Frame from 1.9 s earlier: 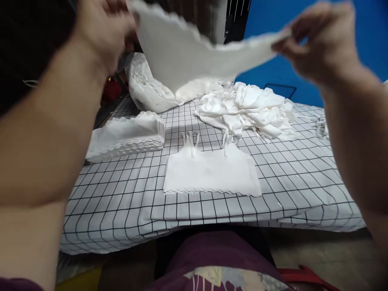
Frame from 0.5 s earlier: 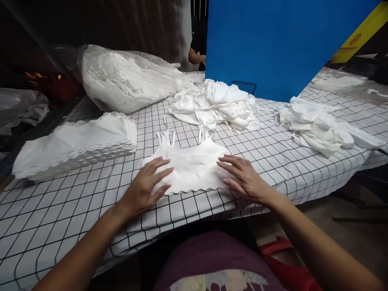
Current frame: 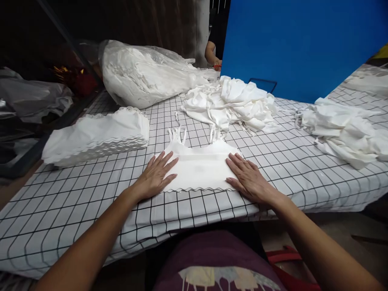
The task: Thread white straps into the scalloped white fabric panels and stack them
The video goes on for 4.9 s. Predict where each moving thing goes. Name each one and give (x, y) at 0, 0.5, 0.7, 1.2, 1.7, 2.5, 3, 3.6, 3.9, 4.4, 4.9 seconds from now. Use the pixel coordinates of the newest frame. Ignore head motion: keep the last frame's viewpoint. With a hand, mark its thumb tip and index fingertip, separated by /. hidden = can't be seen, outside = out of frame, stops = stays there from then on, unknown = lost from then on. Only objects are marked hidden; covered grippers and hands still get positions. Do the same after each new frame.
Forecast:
left hand: (174, 176)/(177, 160) (182, 170)/(183, 157) (220, 166)/(224, 156) (232, 166)/(233, 151) (232, 165)/(233, 151) (227, 151)/(230, 144) (222, 142)/(222, 142) (220, 146)/(219, 139) (218, 145)/(218, 138) (219, 145)/(219, 139) (219, 145)/(221, 138)
right hand: (227, 180)/(225, 161) (225, 181)/(223, 161) (227, 180)/(223, 162) (211, 124)/(218, 131) (217, 121)/(219, 124) (224, 103)/(222, 104) (222, 130)/(215, 127) (218, 117)/(214, 113) (221, 122)/(220, 121) (219, 142)/(217, 144) (221, 143)/(220, 144)

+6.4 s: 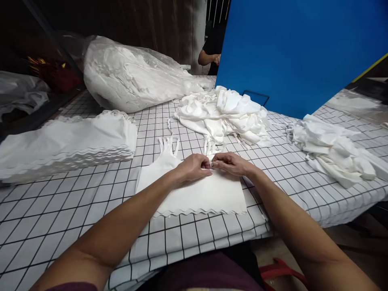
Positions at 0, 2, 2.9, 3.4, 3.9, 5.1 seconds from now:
left hand: (211, 174)/(208, 172) (214, 171)/(212, 172) (215, 172)/(216, 151) (218, 172)/(217, 158) (202, 165)/(208, 157) (175, 179)/(178, 162)
right hand: (214, 165)/(216, 169) (215, 167)/(217, 169) (204, 140)/(212, 136) (217, 131)/(218, 125) (209, 183)/(207, 162) (161, 123)/(164, 125)

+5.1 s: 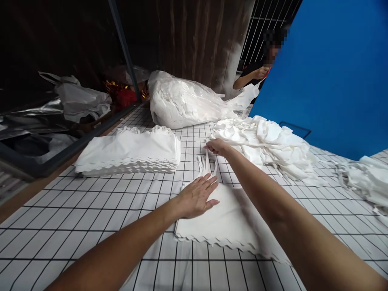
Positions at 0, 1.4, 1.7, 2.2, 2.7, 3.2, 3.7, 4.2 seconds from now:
left hand: (220, 202)/(219, 183) (215, 185)/(214, 186) (209, 188)/(212, 189) (212, 188)/(212, 193) (214, 206)/(215, 210) (212, 189)/(211, 192) (216, 198)/(214, 193) (215, 195)/(213, 195)
right hand: (203, 143)/(204, 144) (222, 187)/(212, 164) (214, 187)/(208, 182) (215, 189)/(219, 186) (227, 169)/(222, 167) (222, 188)/(212, 174) (222, 189)/(221, 191) (222, 189)/(220, 191)

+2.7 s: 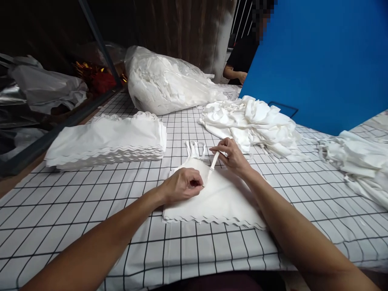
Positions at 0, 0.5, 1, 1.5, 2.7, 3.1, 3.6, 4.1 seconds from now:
left hand: (200, 188)/(201, 192) (198, 172)/(198, 175) (203, 181)/(201, 175) (202, 178)/(201, 178) (203, 177)/(202, 179) (204, 179)/(201, 178) (205, 178)/(205, 160) (207, 178)/(204, 163)
right hand: (214, 152)/(209, 150) (207, 170)/(197, 157) (209, 171)/(209, 173) (209, 172)/(208, 174) (204, 175)/(203, 176) (212, 150)/(206, 149) (191, 139)/(196, 141) (235, 146)/(236, 148)

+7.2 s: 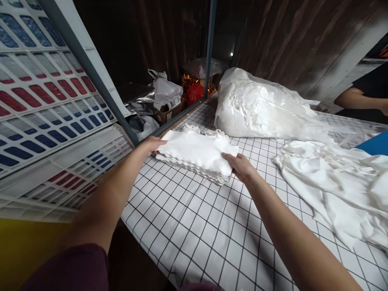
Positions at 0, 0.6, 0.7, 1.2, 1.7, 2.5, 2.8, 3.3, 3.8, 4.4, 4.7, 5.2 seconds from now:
white scalloped fabric panel with loose straps: hidden hidden hidden (282, 167) (261, 196) (272, 248) (255, 241) (255, 241) (255, 241) (254, 233) (282, 196) (262, 236)
left hand: (171, 141)/(166, 142) (199, 142)/(199, 133) (203, 144)/(202, 138) (201, 142)/(200, 136) (283, 216)/(274, 206) (268, 225)/(256, 229) (241, 207)/(233, 211) (160, 151)/(162, 158) unknown
right hand: (222, 153)/(223, 153) (208, 147)/(208, 136) (209, 146)/(211, 136) (281, 179)/(283, 172) (287, 267)/(286, 269) outside outside (239, 172)/(235, 178) (253, 187)/(252, 191) outside outside outside

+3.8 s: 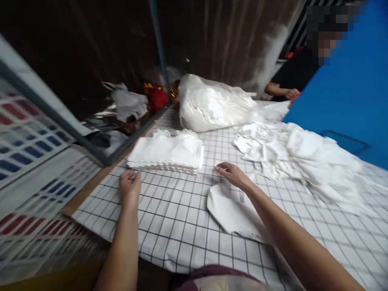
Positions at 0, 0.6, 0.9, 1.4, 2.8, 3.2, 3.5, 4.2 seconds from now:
white scalloped fabric panel with loose straps: (236, 212) (234, 208) (244, 170) (240, 207) (252, 188) (242, 213) (239, 223) (239, 208)
right hand: (218, 168)/(220, 172) (288, 231)/(288, 228) (335, 224)/(325, 218) (310, 233)/(303, 225) (351, 193)/(348, 194) (297, 207)/(294, 210) (241, 192)/(246, 193) (250, 199)/(241, 199)

